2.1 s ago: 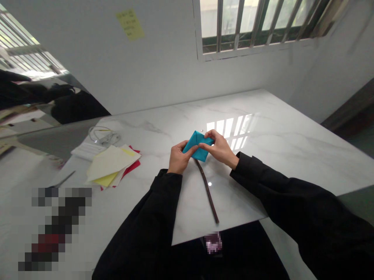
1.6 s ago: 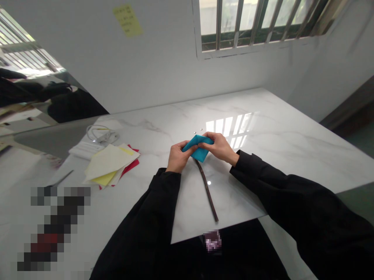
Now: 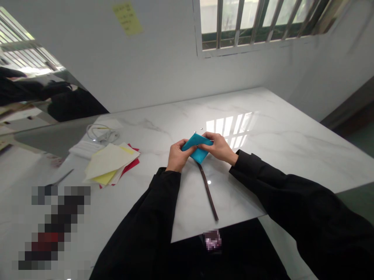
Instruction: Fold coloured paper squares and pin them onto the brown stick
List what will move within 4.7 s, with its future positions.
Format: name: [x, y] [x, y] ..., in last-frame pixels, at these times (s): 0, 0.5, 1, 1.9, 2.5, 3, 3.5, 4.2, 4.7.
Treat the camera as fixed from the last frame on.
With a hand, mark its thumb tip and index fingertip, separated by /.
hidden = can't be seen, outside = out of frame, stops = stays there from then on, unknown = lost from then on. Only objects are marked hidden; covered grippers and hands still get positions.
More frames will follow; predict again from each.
folded blue paper square: [198, 146] [196, 146] [209, 127] [204, 145] [209, 142] [206, 147] [205, 147] [202, 144] [200, 145]
brown stick: [206, 183] [206, 183] [206, 183] [206, 182] [174, 189] [183, 190] [187, 191] [188, 193] [192, 193]
left hand: [199, 146]/[195, 146] [196, 144]/[190, 138] [181, 149]/[189, 140] [191, 141]/[192, 134] [196, 145]/[197, 136] [200, 150]/[202, 139] [202, 152]/[202, 140] [196, 145]/[200, 139] [195, 146]/[200, 142]
right hand: [199, 146]/[201, 144] [196, 145]/[196, 142] [210, 127]/[209, 127] [206, 146]/[202, 145] [207, 142]/[205, 141] [206, 147]/[208, 143] [204, 145]/[207, 143] [201, 144]/[198, 142] [200, 146]/[196, 142]

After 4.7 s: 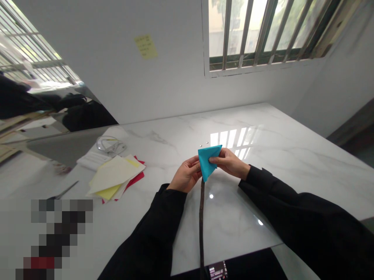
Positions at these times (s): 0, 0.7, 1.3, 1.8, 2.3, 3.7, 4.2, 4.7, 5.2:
folded blue paper square: [208, 160] [204, 158] [188, 149] [192, 147] [190, 149] [200, 137] [196, 139] [197, 141] [202, 142]
brown stick: [202, 214] [200, 215] [208, 199] [212, 194] [213, 194] [210, 183] [211, 184] [211, 186] [211, 190]
small metal pin: hidden [206, 158] [189, 147] [192, 146] [189, 149] [200, 135] [196, 138] [197, 140] [203, 142]
left hand: [204, 161]/[208, 157] [201, 158]/[205, 152] [188, 150]/[186, 151] [183, 152]/[184, 154] [188, 150]/[186, 149] [198, 154]/[198, 150] [204, 159]/[199, 153] [206, 159]/[200, 155] [209, 163]/[204, 156]
right hand: [208, 161]/[204, 157] [208, 157]/[202, 152] [201, 183]/[203, 188] [200, 177]/[206, 181] [201, 181]/[206, 183] [202, 166]/[208, 170] [212, 144]/[209, 154] [215, 142]/[211, 147] [216, 142]/[216, 158]

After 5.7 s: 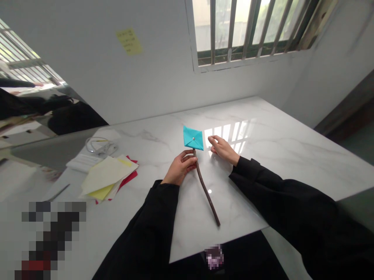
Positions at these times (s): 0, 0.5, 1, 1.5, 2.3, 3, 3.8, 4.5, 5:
brown stick: [203, 185] [204, 184] [203, 184] [200, 189] [188, 189] stops
right hand: [208, 137]/[207, 141] [205, 138]/[206, 155] [206, 137]/[209, 153] [212, 133]/[213, 130] [213, 133]/[210, 130] [214, 132]/[210, 134] [211, 134]/[209, 145] [209, 136]/[214, 152] [211, 133]/[208, 132]

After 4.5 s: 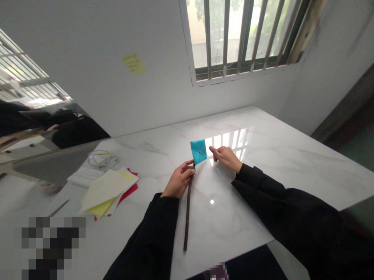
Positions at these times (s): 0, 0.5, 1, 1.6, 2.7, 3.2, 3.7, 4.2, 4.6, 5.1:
folded blue paper square: [199, 152] [200, 151] [200, 152] [200, 152] [200, 151] [200, 152] [201, 152] [200, 152] [192, 145] [184, 143]
brown stick: [188, 201] [187, 201] [187, 202] [188, 202] [188, 201] [187, 202] [187, 202] [188, 201] [191, 196] [202, 187]
small metal pin: [200, 152] [201, 151] [201, 152] [201, 152] [201, 151] [201, 151] [202, 152] [201, 151] [193, 145] [184, 143]
left hand: [197, 170]/[197, 161] [197, 171]/[197, 162] [197, 171]/[197, 162] [198, 171]/[198, 162] [197, 171]/[197, 163] [198, 171]/[197, 163] [198, 171]/[198, 162] [197, 171]/[197, 162] [193, 166]/[191, 159] [192, 163]/[188, 158]
right hand: [210, 146]/[215, 162] [212, 144]/[208, 142] [213, 142]/[210, 144] [212, 144]/[211, 149] [213, 143]/[212, 151] [213, 144]/[218, 160] [213, 144]/[217, 160] [212, 143]/[216, 160] [209, 150]/[215, 163] [196, 185]/[198, 188]

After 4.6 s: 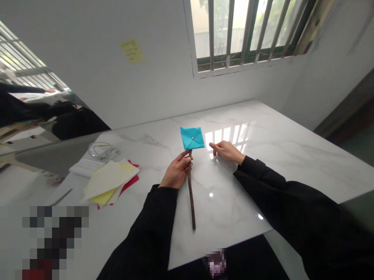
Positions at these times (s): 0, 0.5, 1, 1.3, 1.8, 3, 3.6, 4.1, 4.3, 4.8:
folded blue paper square: [192, 138] [184, 136] [177, 149] [178, 149] [183, 152] [194, 154] [198, 149] [194, 154] stops
brown stick: [191, 188] [201, 180] [206, 187] [207, 188] [211, 192] [206, 205] [201, 205] stops
small metal pin: [193, 138] [184, 136] [177, 148] [179, 148] [183, 151] [196, 153] [199, 149] [195, 154] stops
left hand: [193, 158]/[191, 152] [192, 156]/[187, 151] [177, 149]/[176, 151] [179, 150]/[177, 151] [183, 150]/[183, 153] [193, 153]/[194, 153] [184, 150]/[182, 149] [197, 157]/[192, 153] stops
right hand: [209, 143]/[214, 156] [196, 177]/[198, 180] [203, 187]/[206, 189] [205, 189]/[206, 191] [198, 163]/[195, 164] [200, 155]/[199, 154] [203, 149]/[204, 149] [199, 153]/[201, 153] [199, 151]/[201, 143] [197, 157]/[196, 153]

